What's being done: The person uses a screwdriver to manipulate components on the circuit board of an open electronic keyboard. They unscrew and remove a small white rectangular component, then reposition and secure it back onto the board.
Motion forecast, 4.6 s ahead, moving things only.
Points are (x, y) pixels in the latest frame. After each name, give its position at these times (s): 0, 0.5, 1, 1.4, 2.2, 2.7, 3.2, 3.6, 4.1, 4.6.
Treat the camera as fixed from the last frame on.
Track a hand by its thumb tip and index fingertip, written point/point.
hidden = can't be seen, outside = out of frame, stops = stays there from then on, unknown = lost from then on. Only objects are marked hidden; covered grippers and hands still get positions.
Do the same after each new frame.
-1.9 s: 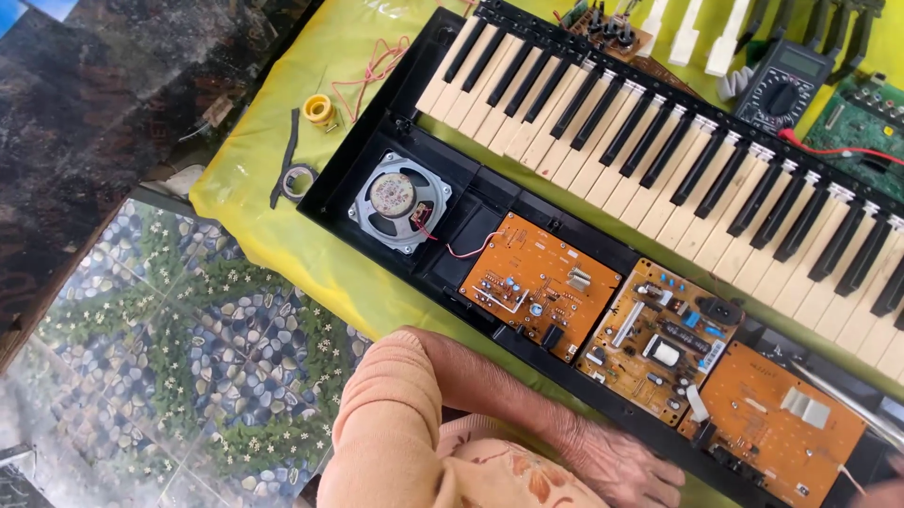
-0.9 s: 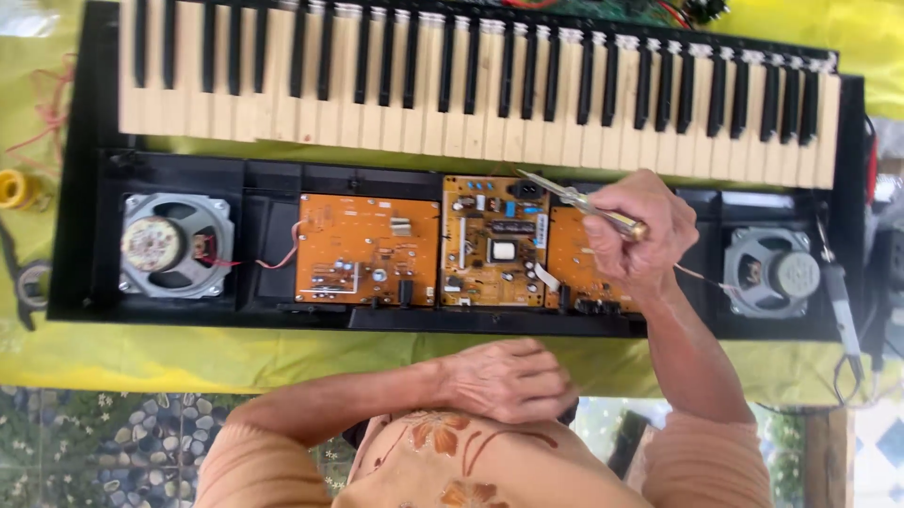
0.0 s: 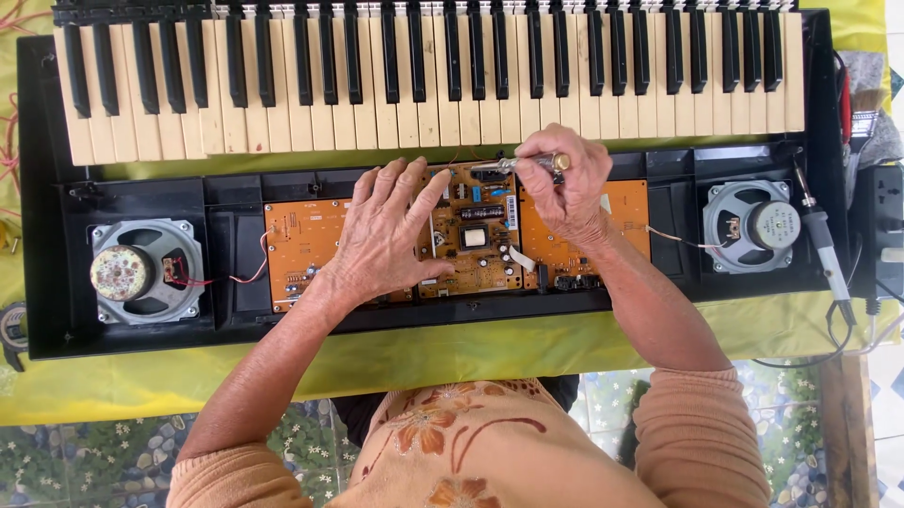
tester screwdriver with gold cap: (525, 165) (501, 163) (507, 172) (506, 160) (503, 157) (509, 159) (508, 168) (511, 162) (524, 169) (555, 203)
left hand: (455, 275)/(445, 174) (449, 267)/(441, 171) (444, 262)/(441, 169) (454, 216)/(439, 163) (450, 228)/(429, 158) (441, 278)/(440, 162) (433, 269)/(447, 160) (433, 266)/(452, 160) (436, 273)/(447, 160) (449, 270)/(462, 166)
right hand: (528, 156)/(528, 150) (502, 165)/(503, 155) (504, 175)/(503, 162) (502, 165)/(506, 154) (499, 155)/(502, 148) (502, 158)/(504, 153) (504, 168)/(505, 160) (506, 160)/(509, 155) (521, 169)/(525, 159) (555, 188)/(561, 194)

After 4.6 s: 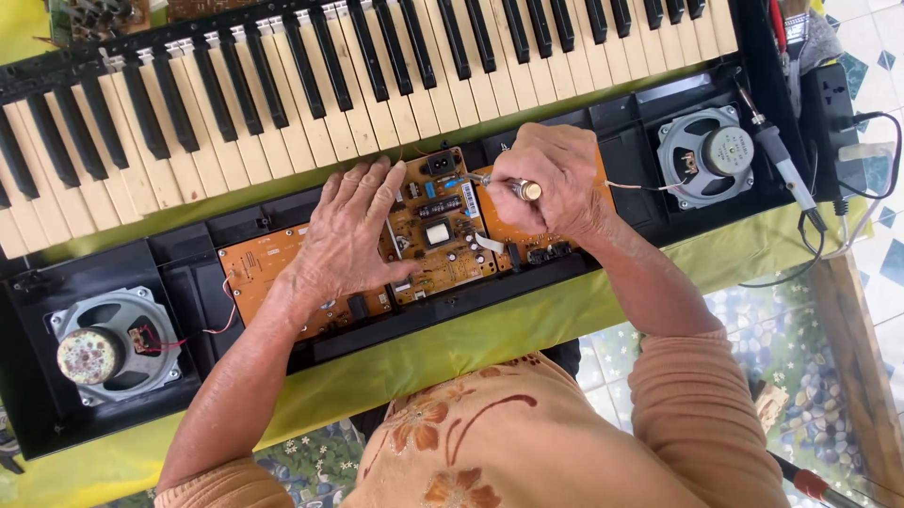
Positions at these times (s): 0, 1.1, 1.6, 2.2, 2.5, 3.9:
tester screwdriver with gold cap: (500, 183) (492, 171) (490, 177) (489, 172) (491, 170) (465, 264)
right hand: (496, 169)/(505, 173) (482, 163)/(489, 166) (476, 171)/(483, 170) (481, 167)/(489, 170) (482, 160)/(487, 164) (449, 269)/(448, 262)

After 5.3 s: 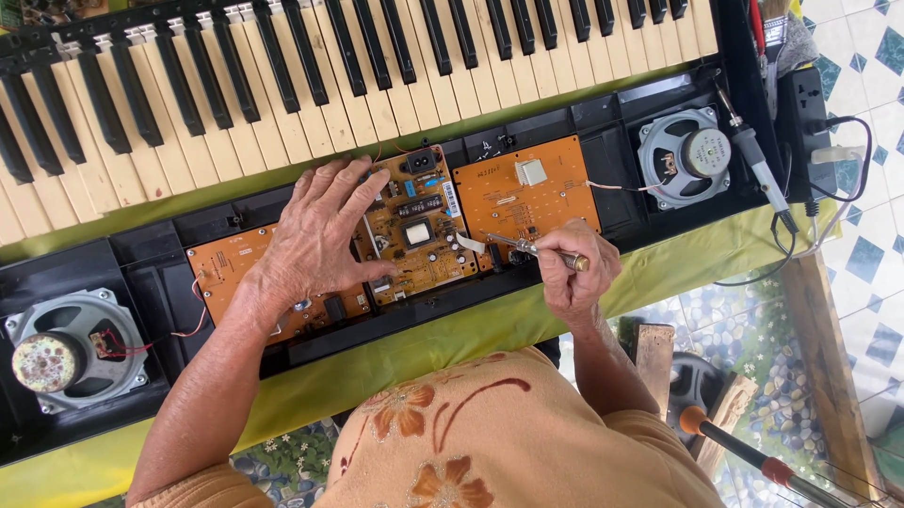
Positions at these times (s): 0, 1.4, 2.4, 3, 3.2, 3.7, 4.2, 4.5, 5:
tester screwdriver with gold cap: (537, 250) (545, 232) (546, 230) (620, 314) (570, 204) (506, 162) (521, 127) (507, 130) (516, 124)
left hand: (394, 275)/(385, 176) (398, 275)/(384, 168) (397, 272)/(385, 167) (398, 277)/(381, 170) (409, 283)/(391, 181) (518, 305)/(530, 281) stops
right hand: (543, 249)/(541, 244) (554, 226)/(552, 229) (556, 227)/(554, 228) (687, 254)/(674, 276) (592, 210)/(578, 209) (502, 166)/(499, 156) (500, 113)/(512, 122) (488, 116)/(500, 127) (495, 104)/(504, 117)

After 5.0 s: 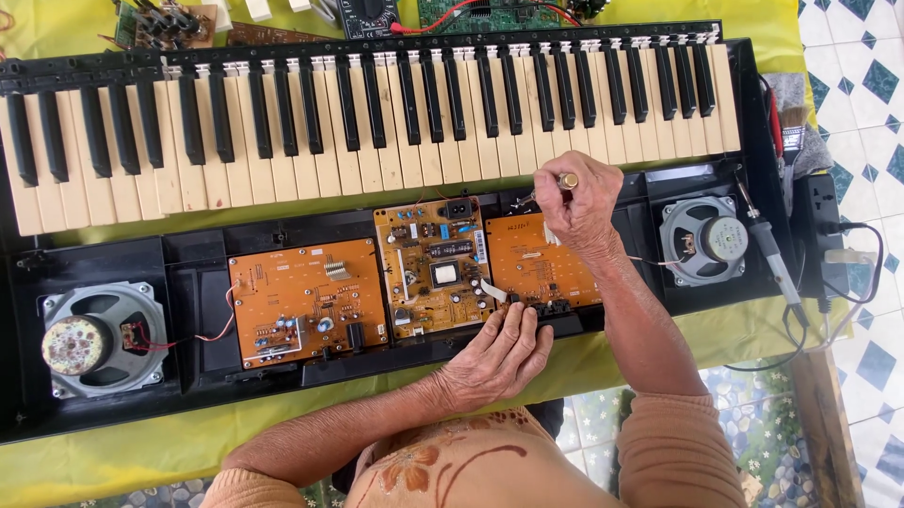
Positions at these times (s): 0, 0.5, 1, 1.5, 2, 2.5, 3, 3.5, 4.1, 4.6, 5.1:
tester screwdriver with gold cap: (552, 189) (549, 204) (522, 221) (511, 212) (511, 259) (575, 232) (527, 242) (498, 236) (467, 236) (481, 231) (503, 226)
left hand: (536, 353)/(549, 333) (516, 339)/(519, 320) (519, 358)/(508, 304) (531, 345)/(504, 279) (456, 236)/(483, 220) (414, 236)/(432, 228) (426, 253)/(443, 245) (425, 255)/(442, 247) (428, 258)/(443, 249) (428, 257)/(445, 250) (430, 252)/(445, 243)
right hand: (537, 170)/(542, 182) (524, 187)/(536, 199) (512, 227)/(516, 222) (505, 218)/(504, 209) (486, 257)/(488, 251) (542, 237)/(542, 229) (504, 248)/(506, 242) (481, 244)/(490, 240) (457, 245)/(470, 236) (467, 240)/(477, 233) (484, 238)/(495, 233)

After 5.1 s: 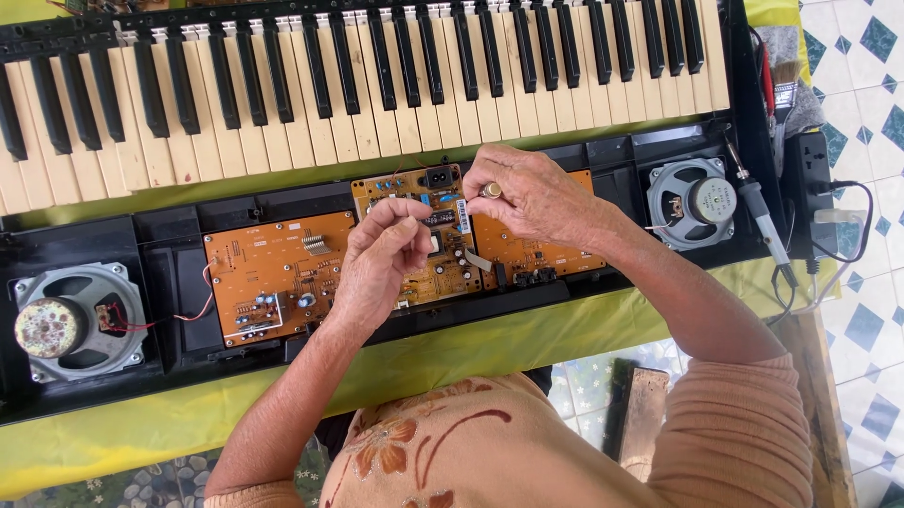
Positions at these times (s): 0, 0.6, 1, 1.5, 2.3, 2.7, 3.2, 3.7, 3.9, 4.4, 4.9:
tester screwdriver with gold cap: (483, 192) (522, 207) (467, 244) (488, 232) (523, 233) (517, 190) (493, 181) stops
left hand: (410, 222)/(425, 212) (355, 206)/(423, 188) (381, 222)/(439, 194) (425, 226)/(461, 202) (469, 224)/(487, 228) (514, 300)/(493, 261) (519, 304)/(493, 248) stops
right hand: (464, 206)/(475, 200) (485, 203)/(484, 204) (433, 247)/(441, 238) (465, 229)/(465, 232) (481, 220)/(485, 223) (496, 196)/(500, 197) (476, 191)/(479, 181) stops

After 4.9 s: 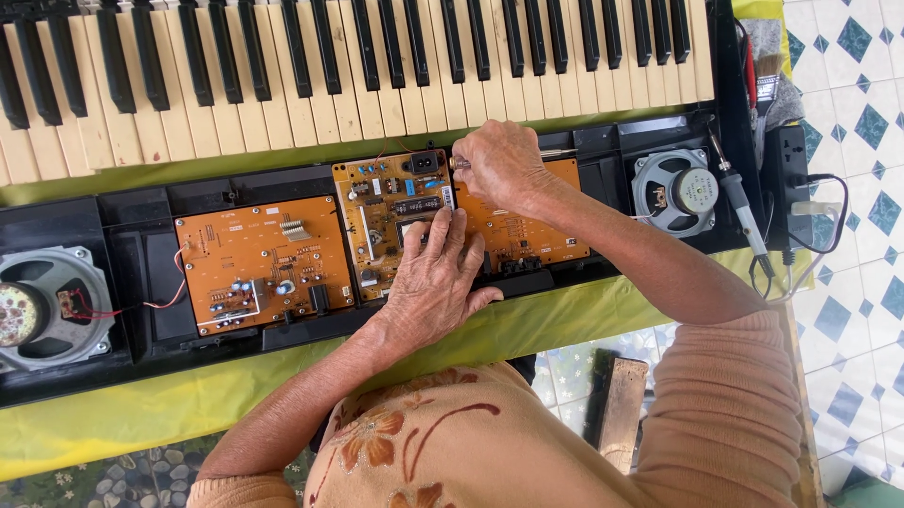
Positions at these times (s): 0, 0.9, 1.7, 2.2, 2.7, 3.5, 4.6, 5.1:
tester screwdriver with gold cap: (477, 161) (476, 158) (475, 158) (476, 155) (476, 158) (479, 151) (511, 189) (502, 185)
left hand: (505, 294)/(477, 239) (504, 294)/(476, 240) (504, 292)/(476, 240) (504, 292)/(476, 240) (504, 290)/(475, 240) (504, 291)/(477, 238) (452, 200)/(447, 185) (450, 191)/(443, 186)
right hand: (458, 172)/(464, 167) (458, 172)/(463, 166) (458, 171)/(463, 168) (460, 169)/(466, 170) (459, 173)/(465, 170) (458, 162)/(468, 163) (486, 195)/(486, 182) (481, 192)/(481, 179)

